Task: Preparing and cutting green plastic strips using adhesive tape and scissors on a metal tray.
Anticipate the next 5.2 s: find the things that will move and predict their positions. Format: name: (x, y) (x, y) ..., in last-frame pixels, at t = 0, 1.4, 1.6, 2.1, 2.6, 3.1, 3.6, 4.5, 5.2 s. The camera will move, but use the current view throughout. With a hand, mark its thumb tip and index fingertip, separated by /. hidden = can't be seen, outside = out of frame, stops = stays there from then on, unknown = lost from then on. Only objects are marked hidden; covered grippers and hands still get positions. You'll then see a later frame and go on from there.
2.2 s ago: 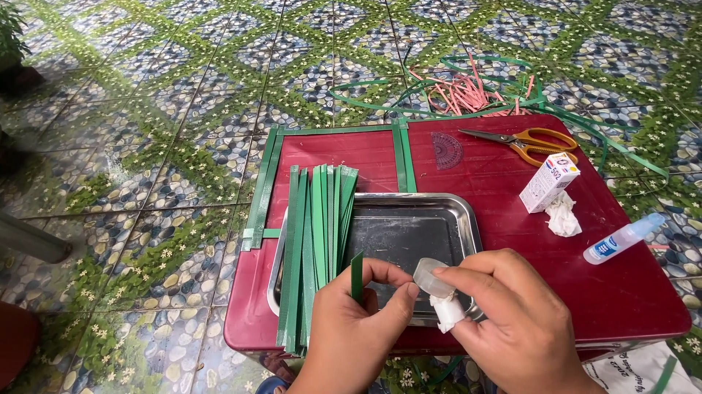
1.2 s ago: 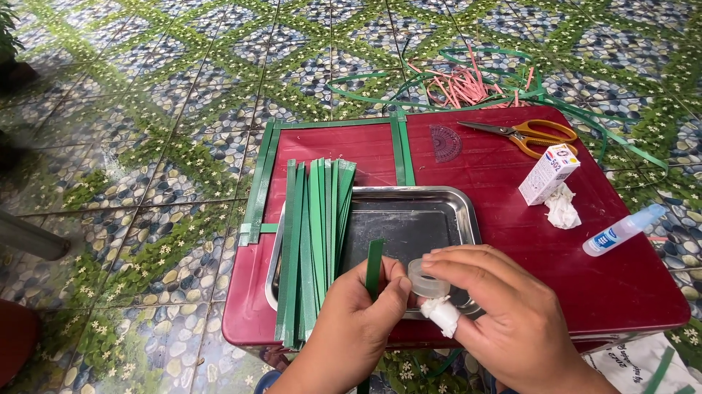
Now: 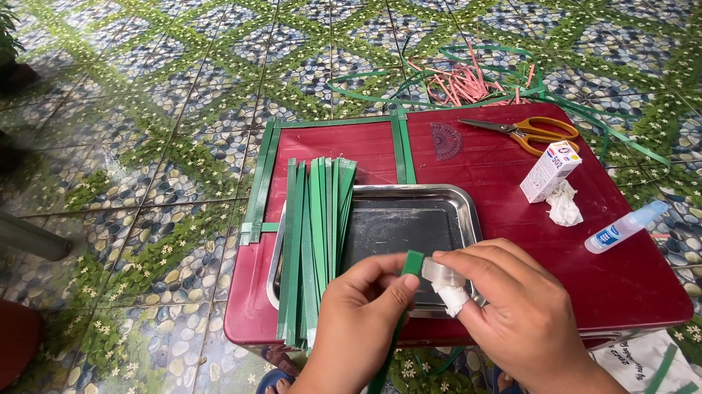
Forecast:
green plastic strip: (393, 341) (408, 342) (406, 342) (386, 271) (396, 270) (388, 264) (402, 338) (406, 340) (409, 336)
left hand: (415, 279)/(413, 261) (418, 281)/(419, 283) (415, 279)/(419, 283) (411, 270)/(409, 282) (411, 273)/(408, 298) (391, 270)/(404, 287) (405, 270)/(417, 268) (415, 279)/(417, 259) (414, 282)/(420, 257)
right hand: (469, 276)/(439, 256) (465, 275)/(439, 257) (464, 277)/(438, 257) (466, 281)/(436, 262) (431, 290)/(427, 263) (466, 283)/(428, 263) (467, 283)/(433, 259) (455, 278)/(435, 258) (467, 277)/(436, 259)

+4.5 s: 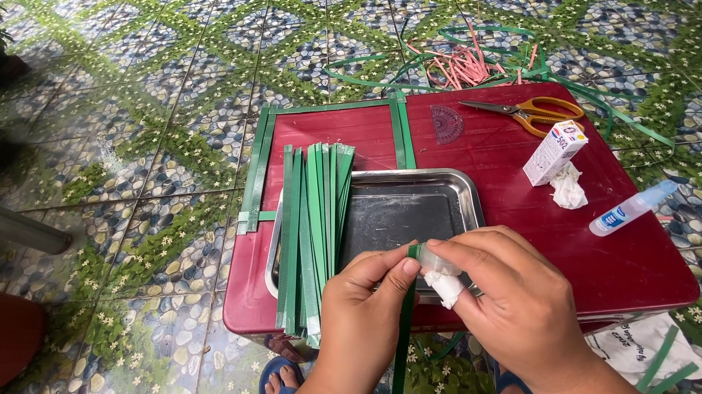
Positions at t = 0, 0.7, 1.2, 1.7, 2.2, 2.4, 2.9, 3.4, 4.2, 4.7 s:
green plastic strip: (405, 326) (408, 323) (409, 324) (404, 347) (399, 353) (395, 360) (391, 372) (395, 362) (395, 378) (383, 392)
left hand: (414, 264)/(415, 245) (413, 267)/(419, 242) (412, 265)/(418, 247) (410, 265)/(416, 259) (406, 266)/(410, 264) (404, 268)/(410, 270) (404, 266)/(411, 270) (406, 263)/(414, 270) (406, 259)/(407, 272) (399, 257)/(400, 278)
right hand: (455, 263)/(434, 242) (468, 262)/(435, 244) (467, 261)/(433, 244) (458, 262)/(430, 246) (448, 263)/(426, 249) (442, 265)/(424, 251) (441, 265)/(430, 253) (448, 262)/(431, 252) (454, 264)/(430, 252) (455, 270)/(424, 256)

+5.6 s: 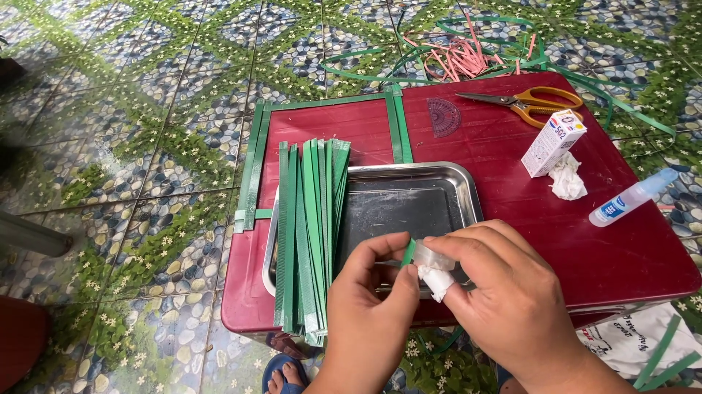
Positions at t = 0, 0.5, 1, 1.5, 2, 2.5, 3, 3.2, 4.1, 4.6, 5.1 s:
green plastic strip: (408, 255) (405, 244) (408, 254) (402, 302) (402, 308) (402, 308) (410, 252) (404, 252) (402, 309) (410, 251) (405, 246)
right hand: (440, 255)/(430, 243) (436, 258)/(430, 243) (465, 265)/(442, 248) (468, 264)/(446, 245) (472, 266)/(445, 246) (469, 267)/(445, 245) (450, 261)/(440, 243) (453, 260)/(432, 241) (473, 264)/(444, 244) (453, 262)/(439, 245) (464, 261)/(440, 242)

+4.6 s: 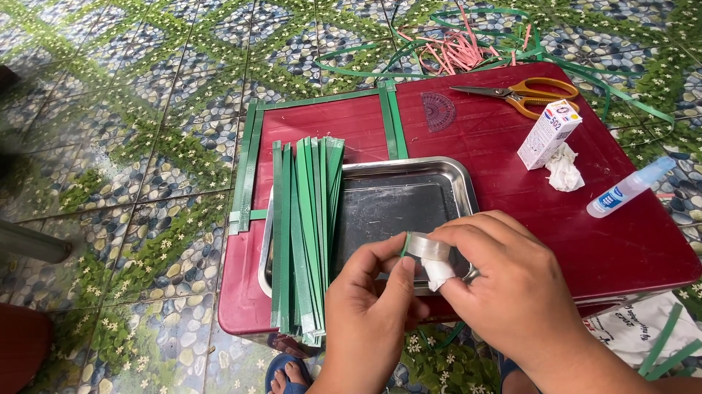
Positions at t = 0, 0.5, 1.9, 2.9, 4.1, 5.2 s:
left hand: (408, 263)/(409, 241) (396, 255)/(409, 239) (401, 259)/(406, 240) (395, 253)/(406, 245) (406, 260)/(405, 241) (398, 257)/(408, 255)

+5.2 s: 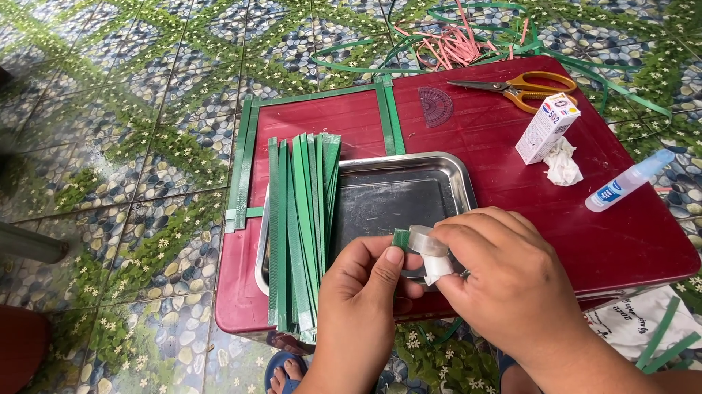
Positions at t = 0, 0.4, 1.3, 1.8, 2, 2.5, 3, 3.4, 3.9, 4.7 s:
green plastic strip: (400, 241) (396, 241) (368, 245) (229, 303) (229, 276) (266, 246) (266, 248) (259, 255) (259, 255) (268, 251)
clear tape roll: (428, 242) (423, 245) (403, 265) (374, 243) (374, 240) (395, 236) (394, 236) (390, 241) (389, 242) (395, 248)
orange-handled scissors: (510, 89) (510, 89) (510, 89) (510, 89) (510, 89) (510, 85) (566, 21) (536, 228) (502, 227) (493, 230)
left hand: (396, 251)/(406, 249) (392, 250)/(402, 254) (387, 243)/(379, 259) (383, 258)/(360, 233) (385, 255)/(364, 219) (404, 254)/(389, 221) (404, 253)/(386, 231) (401, 260)/(383, 234) (399, 262)/(379, 238) (404, 265)/(384, 236)
right hand: (445, 246)/(435, 239) (442, 254)/(431, 243) (457, 250)/(453, 220) (514, 197)/(501, 169) (627, 69)/(610, 49) (557, 95)/(543, 83) (606, 68)/(597, 41) (568, 260)/(580, 239) (533, 254)/(546, 238) (531, 245)/(533, 235)

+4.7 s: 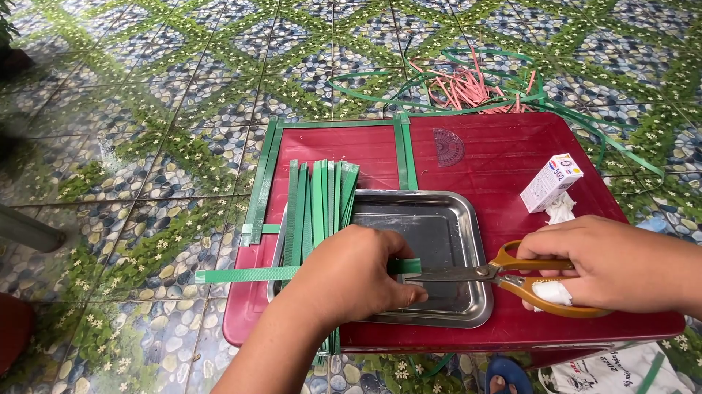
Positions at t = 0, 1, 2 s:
green plastic strip: (294, 273) (293, 296) (315, 304)
clear tape roll: (411, 282) (440, 273) (438, 238)
orange-handled scissors: (499, 274) (532, 275) (533, 286)
left hand: (420, 299)/(401, 269) (440, 285)/(403, 233) (436, 248)/(408, 256)
right hand: (534, 292)/(536, 283) (548, 314)/(560, 316) (557, 334)/(531, 330)

